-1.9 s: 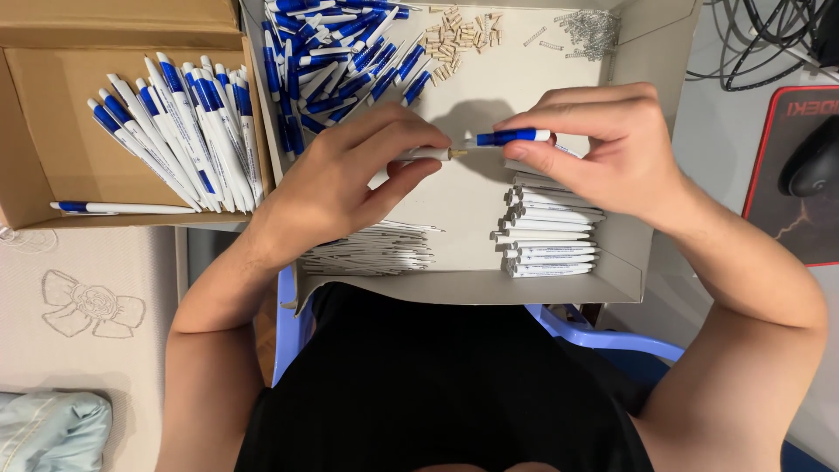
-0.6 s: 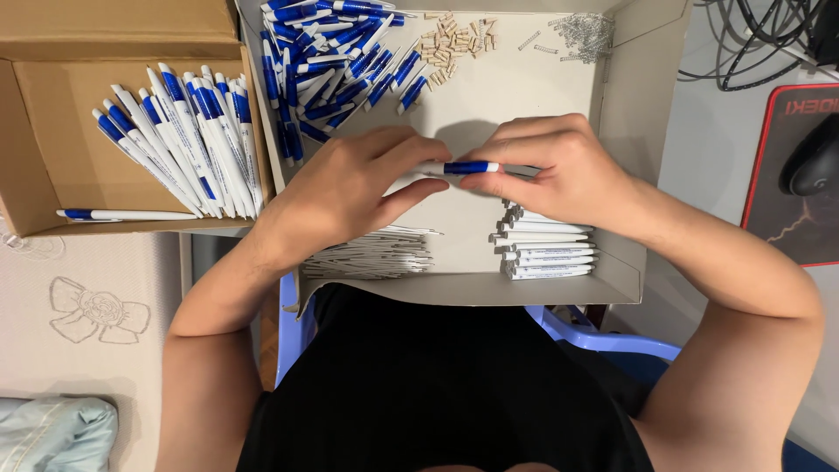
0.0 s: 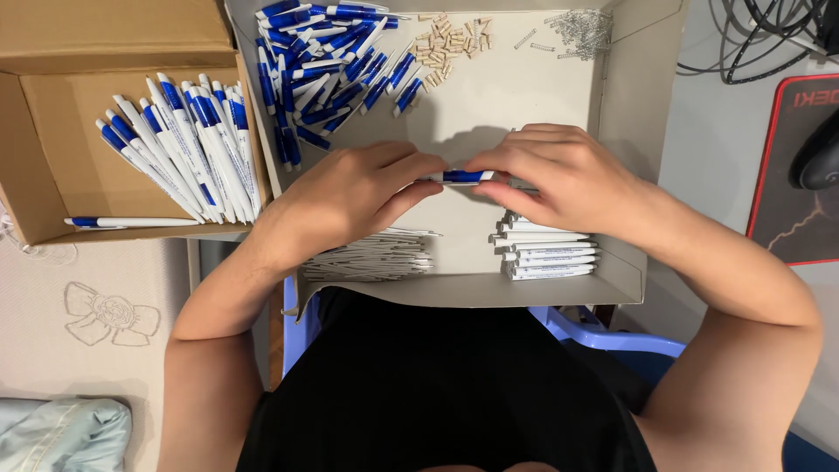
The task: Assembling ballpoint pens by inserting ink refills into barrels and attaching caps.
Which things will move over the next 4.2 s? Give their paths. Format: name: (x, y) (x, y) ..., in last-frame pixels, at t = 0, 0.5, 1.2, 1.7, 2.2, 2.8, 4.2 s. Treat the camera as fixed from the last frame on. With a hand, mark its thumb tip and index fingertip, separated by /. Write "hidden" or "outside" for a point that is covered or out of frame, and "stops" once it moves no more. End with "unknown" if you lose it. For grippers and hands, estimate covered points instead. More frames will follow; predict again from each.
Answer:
blue and white pen cap: (467, 176) (466, 176) (473, 168) (472, 176) (481, 178) (487, 176) (488, 182)
left hand: (438, 182)/(444, 171) (436, 187)/(446, 171) (417, 175)/(451, 162) (418, 171)/(449, 162) (429, 180)/(444, 158) (428, 192)/(430, 183) (444, 185)/(432, 180)
right hand: (482, 179)/(469, 169) (480, 179)/(477, 171) (489, 168)/(487, 165) (494, 168)/(503, 192) (502, 169)/(528, 226) (499, 180)/(505, 174) (488, 204)/(487, 172)

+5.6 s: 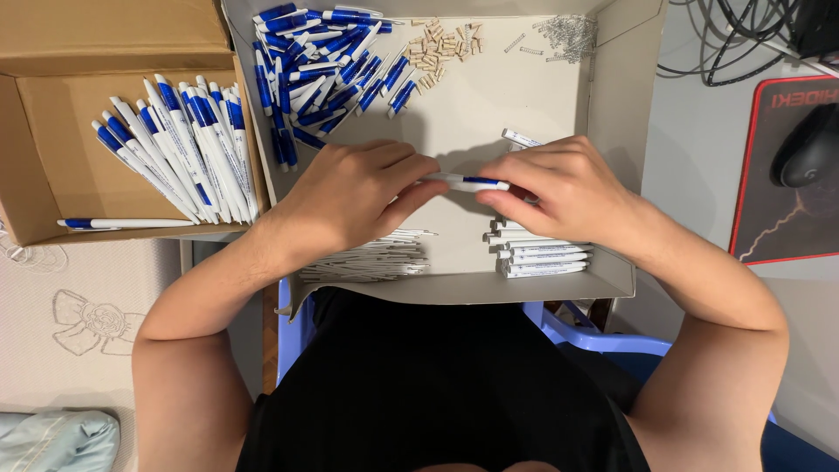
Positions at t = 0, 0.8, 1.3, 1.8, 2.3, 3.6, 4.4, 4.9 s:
left hand: (442, 187)/(427, 178) (433, 186)/(445, 169) (437, 184)/(429, 185) (438, 189)/(437, 175) (441, 192)/(438, 179) (439, 187)/(451, 176) (437, 185)/(442, 172) (437, 191)/(442, 175)
right hand: (482, 191)/(485, 178) (485, 184)/(488, 174) (476, 199)/(476, 177) (488, 182)/(485, 176) (491, 184)/(503, 201) (488, 183)/(486, 185) (481, 188)/(475, 172) (488, 187)/(496, 197)

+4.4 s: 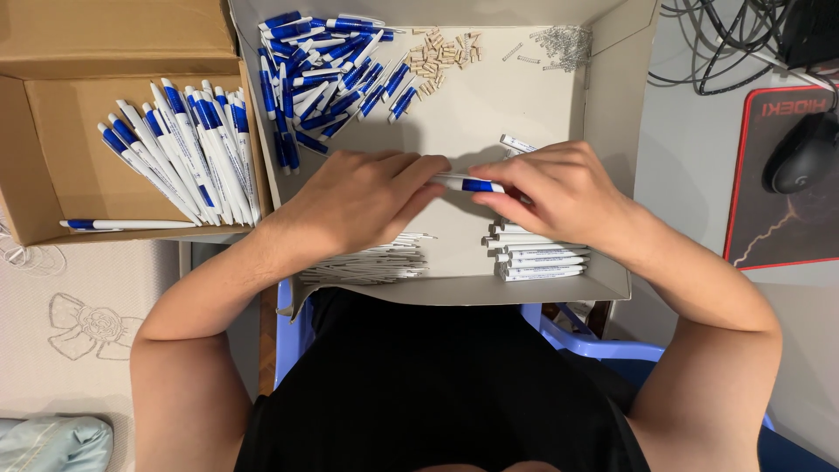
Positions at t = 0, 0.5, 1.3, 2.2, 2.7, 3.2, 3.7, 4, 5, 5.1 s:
blue and white pen cap: (480, 185) (474, 192) (474, 145) (463, 139) (451, 140) (189, 137) (114, 74) (73, 38) (178, 88) (178, 88)
white pen barrel with refill and plunger: (442, 180) (442, 189) (433, 162) (428, 160) (418, 159) (168, 154) (116, 107) (90, 83) (199, 151) (199, 151)
left hand: (437, 187)/(442, 175) (437, 193)/(442, 178) (421, 180)/(447, 146) (414, 187)/(441, 149) (414, 181)/(435, 140) (187, 160)/(169, 189) (108, 106)/(129, 171) (107, 84)/(133, 97) (197, 122)/(174, 103) (186, 105)/(165, 94)
right hand: (480, 190)/(474, 175) (487, 190)/(495, 200) (493, 181)/(483, 133) (490, 179)/(487, 121) (485, 184)/(480, 123) (535, 155)/(519, 141) (537, 160)/(525, 148) (531, 164)/(523, 150) outside/(663, 426) (681, 417)/(729, 441)

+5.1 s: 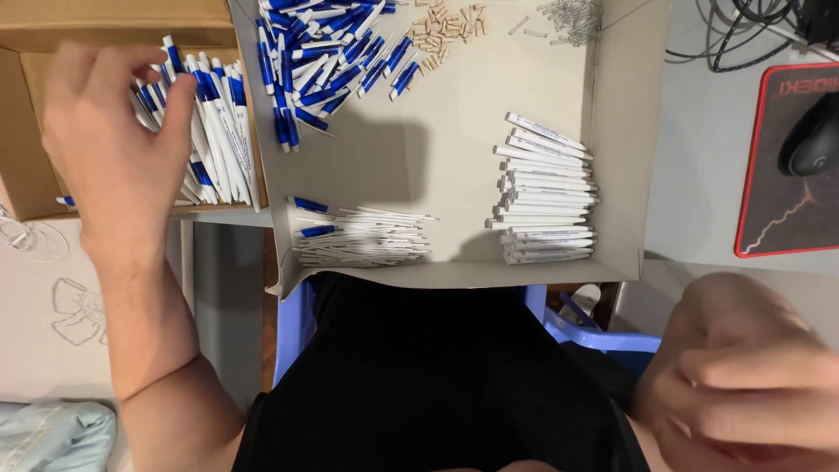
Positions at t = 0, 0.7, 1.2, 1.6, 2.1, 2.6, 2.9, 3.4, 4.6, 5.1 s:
thin white ink refill: (392, 212) (392, 212) (393, 215) (394, 216) (408, 185) (412, 143) (408, 139) (405, 128) stops
small metal spring: (518, 25) (518, 25) (518, 25) (518, 25) (518, 25) (518, 25) (510, 26) (498, 28) (476, 116) (456, 124)
left hand: (183, 80)/(162, 68) (359, 199)/(357, 193) (343, 187)/(352, 209) (335, 191)/(342, 212) (366, 174)/(360, 175) (375, 136)/(371, 142) (377, 139)/(372, 145) (373, 132)/(368, 143) (373, 134)/(369, 143) (383, 137)/(379, 135)
right hand: (694, 396)/(743, 423) (661, 401)/(681, 417) (672, 351)/(721, 418) (640, 362)/(692, 415) (559, 109)/(592, 111) (551, 26)/(561, 38) (549, 26)/(551, 36) (521, 47)/(511, 39) (492, 117)/(489, 115) (472, 130)/(461, 118)

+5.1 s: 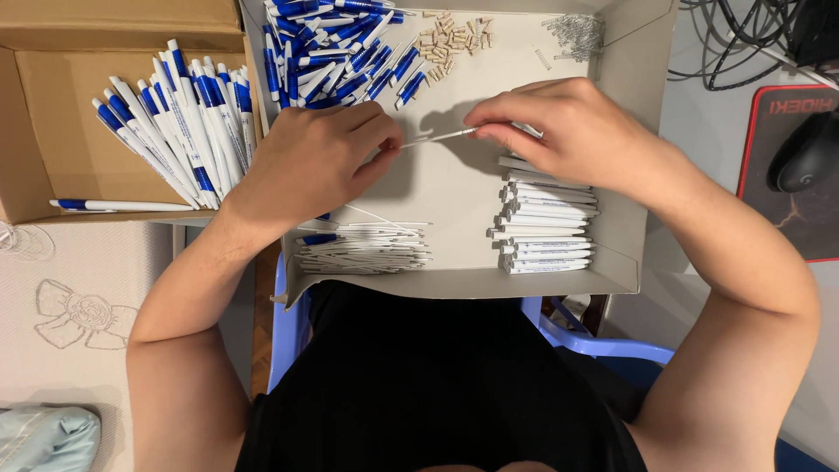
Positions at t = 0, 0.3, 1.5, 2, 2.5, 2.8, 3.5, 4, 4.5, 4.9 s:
thin white ink refill: (423, 140) (425, 136) (429, 129) (432, 133) (435, 138) (446, 136) hidden hidden hidden hidden
white printed pen barrel: hidden hidden (534, 122) (518, 127) (497, 135) (483, 140) (482, 126) stops
small beige plastic plunger: hidden hidden hidden hidden hidden hidden hidden (433, 66) (448, 73) (455, 92)
left hand: (390, 141)/(386, 139) (393, 142)/(393, 140) (389, 137)/(390, 136) (389, 141)/(389, 140) (412, 146)/(414, 135) (420, 150)/(431, 134) (402, 85)/(403, 92) (381, 81)/(399, 93) (432, 70)/(439, 76) (441, 93)/(452, 94)
right hand: (480, 138)/(469, 125) (483, 131)/(465, 102) (530, 125)/(526, 113) (509, 131)/(508, 118) (485, 134)/(484, 122) (475, 146)/(457, 125) (483, 135)/(485, 119) (483, 137)/(486, 124) (488, 134)/(482, 120) (491, 135)/(480, 120)

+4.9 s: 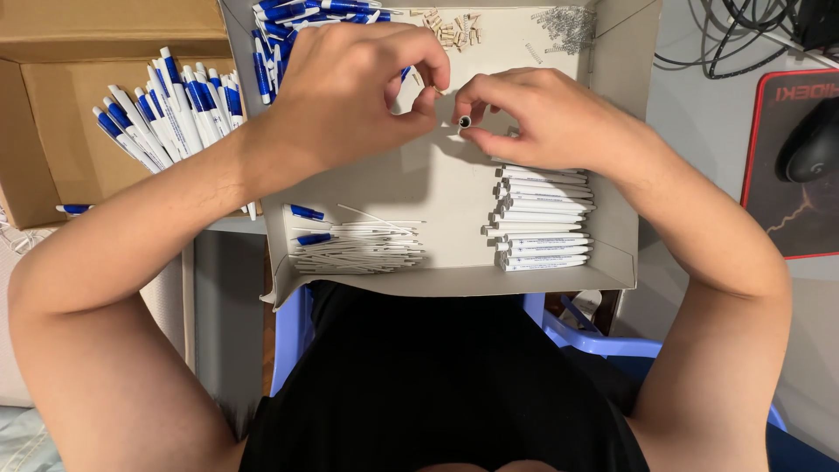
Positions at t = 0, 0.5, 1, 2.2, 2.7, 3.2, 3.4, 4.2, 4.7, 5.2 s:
small beige plastic plunger: (437, 90) (443, 86) (443, 94) (452, 89) (456, 89) (459, 116) (459, 118) (463, 120) stops
left hand: (423, 93)/(433, 93) (426, 96)/(447, 95) (430, 92)/(435, 97) (446, 93)/(450, 96) (448, 91)/(450, 91) (457, 114)/(463, 115) (455, 116)/(463, 117) (456, 122)/(464, 121) stops

